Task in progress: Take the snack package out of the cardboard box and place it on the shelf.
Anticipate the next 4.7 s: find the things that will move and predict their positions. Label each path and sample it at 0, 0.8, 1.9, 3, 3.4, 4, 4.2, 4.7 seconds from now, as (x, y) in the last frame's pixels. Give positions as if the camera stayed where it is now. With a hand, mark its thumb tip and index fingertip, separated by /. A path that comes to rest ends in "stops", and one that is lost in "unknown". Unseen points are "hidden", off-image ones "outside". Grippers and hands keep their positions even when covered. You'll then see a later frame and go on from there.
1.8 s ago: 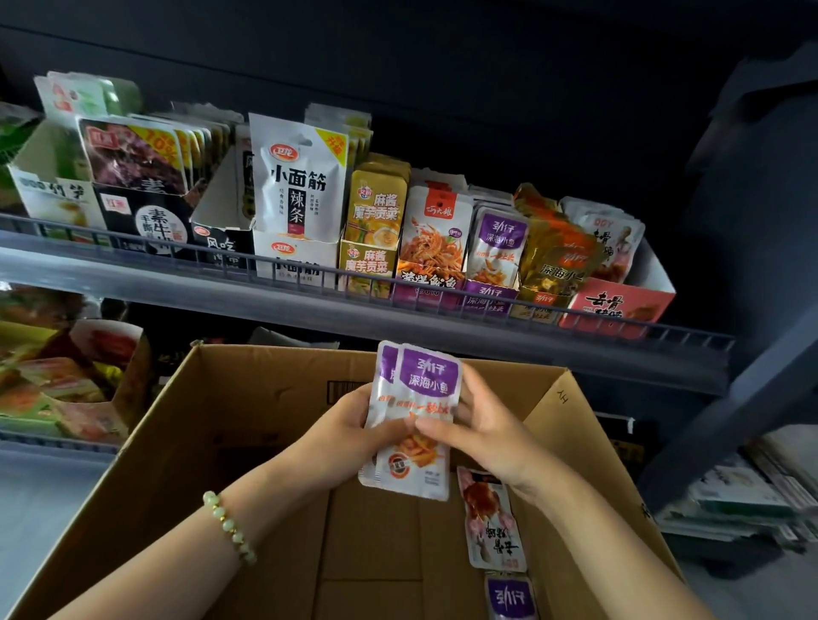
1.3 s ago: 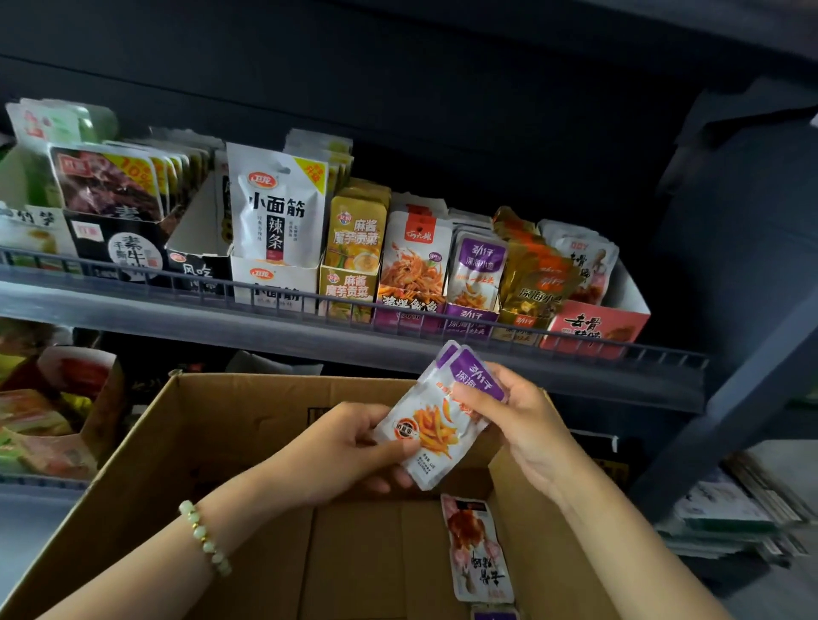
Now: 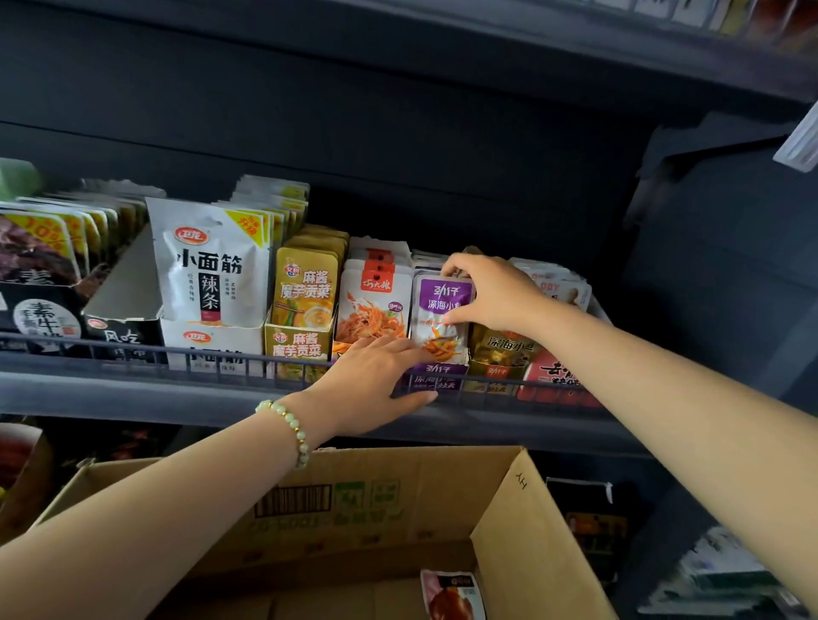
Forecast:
second bunch of purple-and-white snack packets: outside outside outside (307, 535) (326, 556) outside (364, 583) (378, 538)
left hand: (440, 389)/(440, 348) (424, 541)/(427, 487) outside (210, 505)/(218, 495) (309, 594)/(311, 529) outside/(326, 568) outside/(333, 609) (322, 552)/(348, 556)
right hand: (437, 321)/(439, 276) (508, 495)/(498, 437) (511, 552)/(499, 500) (384, 506)/(388, 470) (339, 526)/(351, 524) (324, 564)/(334, 531) (363, 515)/(382, 496) (399, 537)/(388, 489)

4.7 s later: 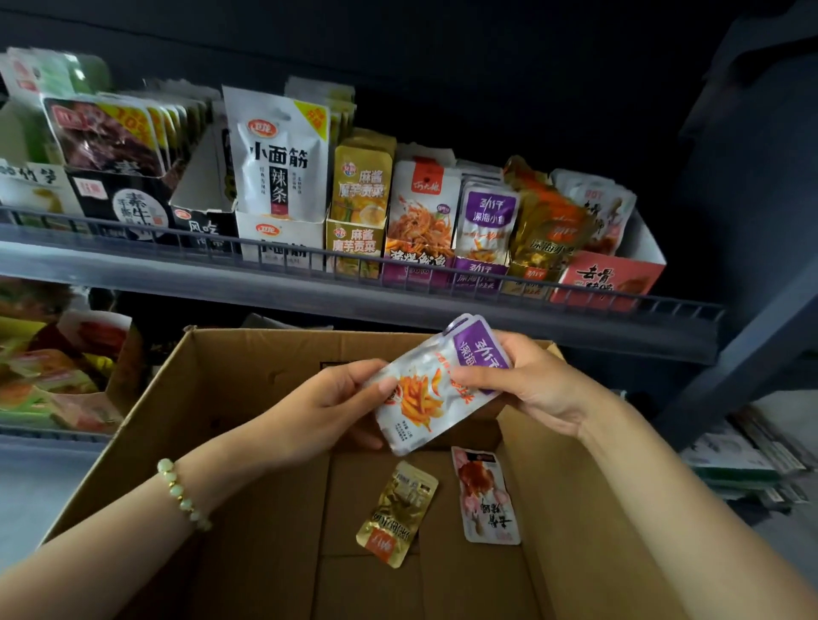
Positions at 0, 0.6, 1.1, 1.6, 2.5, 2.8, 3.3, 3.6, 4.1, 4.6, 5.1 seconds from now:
second bunch of purple-and-white snack packets: (435, 384) (537, 192) (496, 209) (488, 216) stops
gold snack packet: (397, 514) (397, 514) (397, 514) (397, 514) (397, 514) (397, 514) (415, 503) (437, 464) (549, 374) (543, 394) (549, 402)
pink-and-white snack packet: (486, 495) (486, 495) (486, 495) (486, 495) (486, 495) (486, 495) (486, 495) (486, 495) (486, 495) (465, 458) (463, 375)
left hand: (395, 382)/(412, 391) (478, 259)/(465, 220) (486, 283)/(481, 246) (503, 278)/(491, 248) (495, 291)/(486, 250) (430, 390)/(427, 378) (411, 531)/(397, 486) (432, 469)/(431, 454) (469, 463)/(470, 482) (448, 444)/(443, 454) (479, 501)/(474, 528)
right hand: (455, 376)/(442, 349) (538, 190)/(553, 155) (490, 207)/(485, 172) (485, 211)/(494, 193) (488, 198)/(477, 165) (469, 377)/(454, 350) (465, 457)/(464, 431) (451, 432)/(464, 412) (523, 327)/(512, 339) (491, 351)/(487, 369) (498, 347)/(512, 339)

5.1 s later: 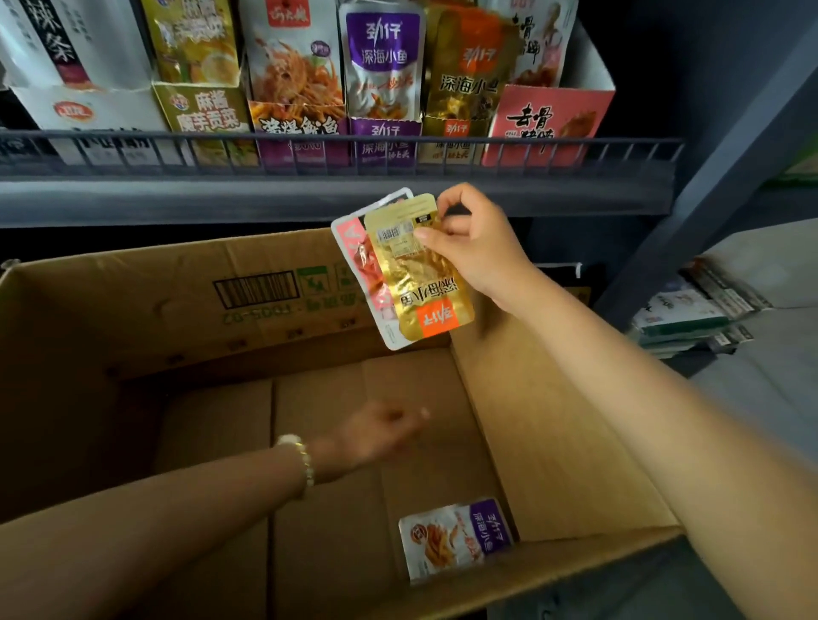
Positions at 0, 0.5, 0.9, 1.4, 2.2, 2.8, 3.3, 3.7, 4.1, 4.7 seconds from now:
single purple-and-white snack packet: (455, 538) (420, 488) (231, 270) (267, 300) (317, 242) (399, 12) (383, 63) stops
gold snack packet: (419, 268) (428, 267) (342, 265) (241, 319) (189, 259) (198, 80) (183, 85) (201, 105) (182, 6) (340, 136)
pink-and-white snack packet: (380, 271) (380, 266) (305, 277) (204, 336) (237, 289) (232, 182) (225, 185) (237, 196) (242, 161) (323, 218)
left hand: (424, 401)/(423, 427) (422, 467)/(412, 466) (211, 270)/(254, 263) (259, 302)/(253, 287) (282, 297)/(289, 275) (274, 166)/(271, 170) (264, 170)/(263, 177) (277, 186)/(268, 184) (291, 144)/(296, 151) (325, 148)/(355, 158)
right hand: (417, 230)/(434, 219) (416, 228)/(430, 218) (361, 221)/(373, 214) (272, 241)/(280, 242) (349, 213)/(340, 219) (399, 3)/outside (377, 64)/(376, 50) (379, 37)/(370, 14) outside (354, 155)/(360, 112)

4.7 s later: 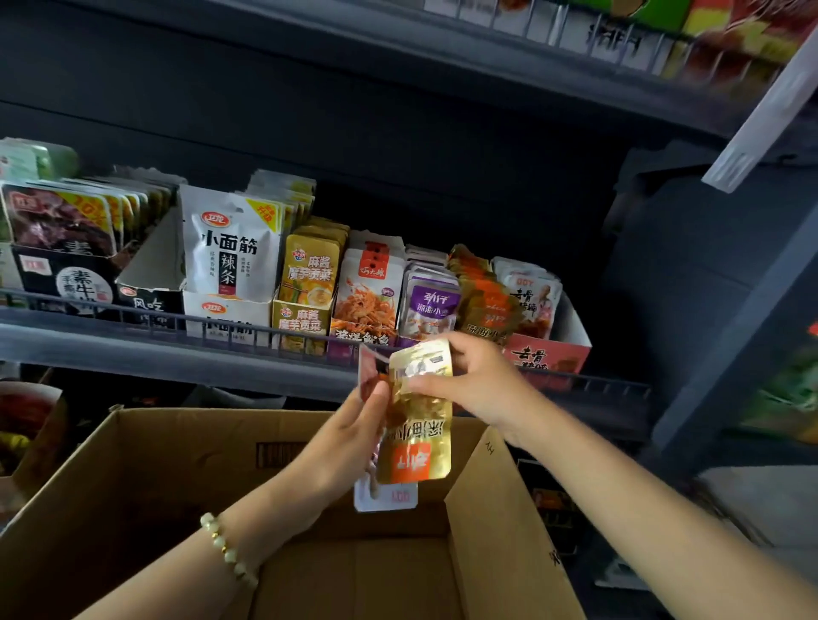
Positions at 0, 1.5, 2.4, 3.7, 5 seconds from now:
gold snack packet: (417, 412) (384, 382) (516, 315) (524, 311) (490, 322)
pink-and-white snack packet: (378, 430) (340, 391) (441, 395) (438, 413) (433, 413)
left hand: (389, 380)/(404, 381) (363, 364)/(368, 363) (472, 384)/(477, 336) (471, 392)/(465, 340) (468, 393)/(468, 339)
right hand: (405, 382)/(412, 351) (409, 400)/(409, 381) (534, 310)/(535, 293) (539, 311)/(540, 299) (484, 331)/(484, 317)

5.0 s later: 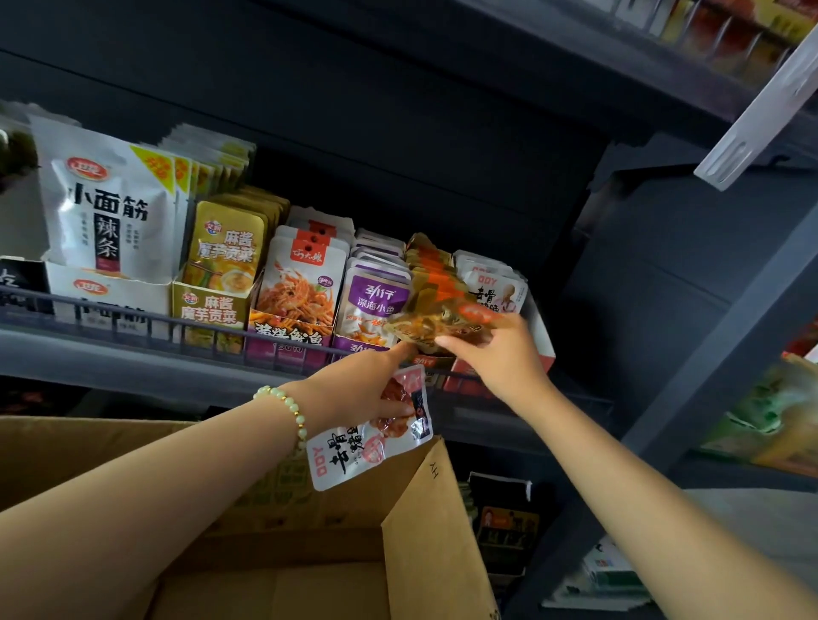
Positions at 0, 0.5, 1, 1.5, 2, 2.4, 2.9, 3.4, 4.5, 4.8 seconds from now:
pink-and-white snack packet: (371, 428) (371, 425) (369, 426) (391, 394) (584, 315) (553, 368) (606, 301) (503, 302) (489, 311) (487, 314)
left hand: (413, 406)/(419, 343) (415, 403)/(426, 340) (413, 403)/(419, 340) (429, 351)/(412, 352) (511, 342)/(499, 330) (568, 333)/(565, 343) (547, 364)/(534, 342) (522, 369)/(528, 331) (513, 366)/(523, 342) (515, 362)/(517, 347)
right hand: (436, 334)/(436, 318) (440, 344)/(467, 309) (437, 336)/(448, 327) (471, 328)/(462, 321) (627, 296)/(628, 287) (589, 323)/(580, 309) (638, 308)/(645, 301) (514, 284)/(512, 275) (481, 333)/(492, 255) (486, 314)/(521, 265)

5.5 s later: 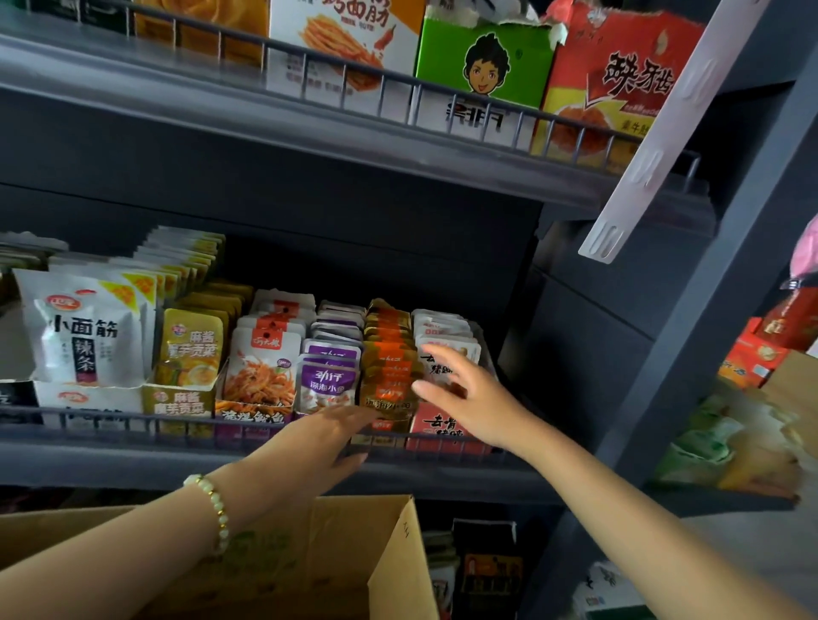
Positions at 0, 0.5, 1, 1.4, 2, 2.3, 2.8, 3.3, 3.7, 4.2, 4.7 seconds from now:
left hand: (374, 450)/(391, 403) (380, 444)/(385, 397) (333, 431)/(349, 388) (299, 420)/(310, 373) (316, 417)/(307, 377) (297, 421)/(293, 368) (243, 410)/(256, 382) (241, 415)/(253, 394) (230, 413)/(249, 379) (177, 401)/(190, 373) (178, 399)/(188, 383)
right hand: (413, 385)/(417, 341) (367, 400)/(396, 331) (338, 384)/(365, 324) (285, 374)/(318, 324) (334, 367)/(337, 327) (326, 356)/(334, 321) (249, 367)/(278, 304) (257, 370)/(267, 303) (249, 363)/(267, 286) (175, 338)/(212, 280) (178, 374)/(191, 302)

